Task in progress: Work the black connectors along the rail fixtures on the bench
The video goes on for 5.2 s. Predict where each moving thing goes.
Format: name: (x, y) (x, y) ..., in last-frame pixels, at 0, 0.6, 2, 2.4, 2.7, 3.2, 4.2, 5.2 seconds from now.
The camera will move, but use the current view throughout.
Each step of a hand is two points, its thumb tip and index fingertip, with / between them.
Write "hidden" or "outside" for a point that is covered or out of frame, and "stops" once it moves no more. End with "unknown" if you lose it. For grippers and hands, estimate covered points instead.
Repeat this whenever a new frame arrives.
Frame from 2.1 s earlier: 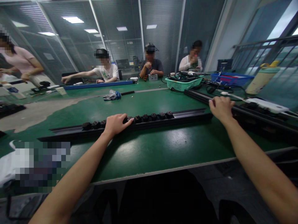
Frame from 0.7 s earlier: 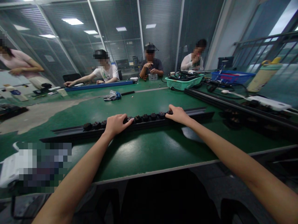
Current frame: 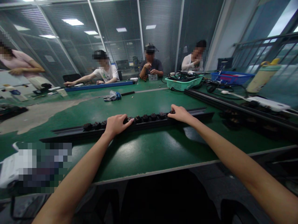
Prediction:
black round connector: (172, 112) (177, 111) (179, 111) (180, 111) (181, 111) (183, 110) (185, 110) (188, 110)
right hand: (168, 114)/(171, 113) (173, 114)/(175, 112) (174, 112)/(177, 113) (175, 112)/(178, 113) (176, 112)/(179, 113) (178, 112)/(181, 112) (179, 111)/(183, 111) (184, 110)/(188, 111)

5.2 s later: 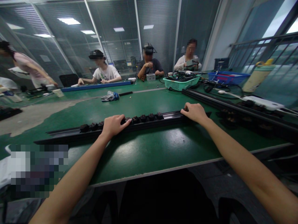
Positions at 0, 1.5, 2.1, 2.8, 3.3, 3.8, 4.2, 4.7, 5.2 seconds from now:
black round connector: (186, 110) (195, 107) (198, 106) (198, 107) (200, 107) (202, 106) (204, 106) hidden hidden
right hand: (182, 110)/(185, 110) (189, 108)/(195, 109) (191, 108)/(197, 108) (191, 108)/(197, 108) (193, 107)/(199, 107) (195, 107)/(201, 107) (197, 107)/(203, 107) stops

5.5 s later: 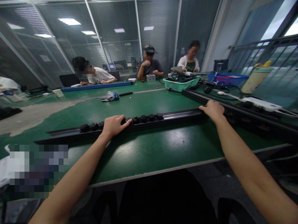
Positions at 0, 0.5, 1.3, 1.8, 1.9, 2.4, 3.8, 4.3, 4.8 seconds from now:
right hand: (199, 107)/(206, 107) (200, 107)/(206, 107) (201, 107)/(208, 107) (202, 106)/(209, 106) (202, 106)/(209, 106) (207, 105)/(216, 103) unknown

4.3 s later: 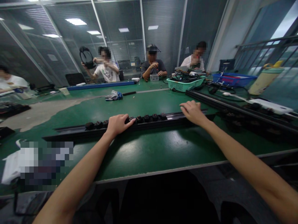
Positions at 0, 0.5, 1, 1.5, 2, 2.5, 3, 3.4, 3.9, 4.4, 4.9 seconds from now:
black round connector: (163, 117) (163, 116) (163, 116) (164, 117) (163, 117) (163, 117) (164, 116) (164, 116) (168, 115) stops
right hand: (183, 109)/(181, 107) (161, 118)/(162, 116) (159, 117)/(162, 117) (159, 117)/(163, 117) (159, 117)/(162, 117) (159, 116)/(162, 117) (160, 116)/(163, 117) (161, 116)/(164, 116) (165, 115)/(168, 115) stops

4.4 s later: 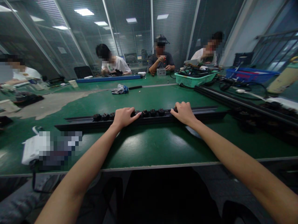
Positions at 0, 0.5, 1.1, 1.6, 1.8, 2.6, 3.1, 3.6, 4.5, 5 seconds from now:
black round connector: (175, 110) (176, 110) (177, 110) (179, 109) (179, 109) (180, 109) (181, 109) (182, 109) stops
right hand: (172, 109)/(175, 110) (173, 109)/(177, 110) (172, 110)/(177, 109) (175, 110)/(179, 109) (175, 109)/(179, 109) (176, 109)/(181, 109) (177, 109)/(182, 109) (178, 109)/(183, 108) (181, 108)/(185, 108) (181, 108)/(185, 108)

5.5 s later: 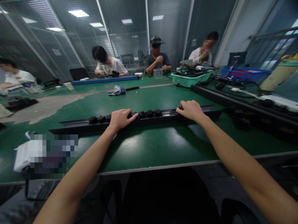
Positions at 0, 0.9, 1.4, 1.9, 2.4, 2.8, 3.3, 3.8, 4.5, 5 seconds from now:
black round connector: (181, 108) (184, 107) (185, 107) (186, 107) (191, 107) (191, 107) (192, 106) (194, 106) (196, 106) (198, 105)
right hand: (177, 108)/(182, 108) (179, 108)/(183, 108) (181, 108)/(185, 108) (182, 108)/(186, 108) (183, 108)/(187, 109) (185, 108)/(188, 109) (187, 107)/(189, 108) (188, 107)/(191, 108) (190, 107)/(193, 108) (191, 107)/(195, 108)

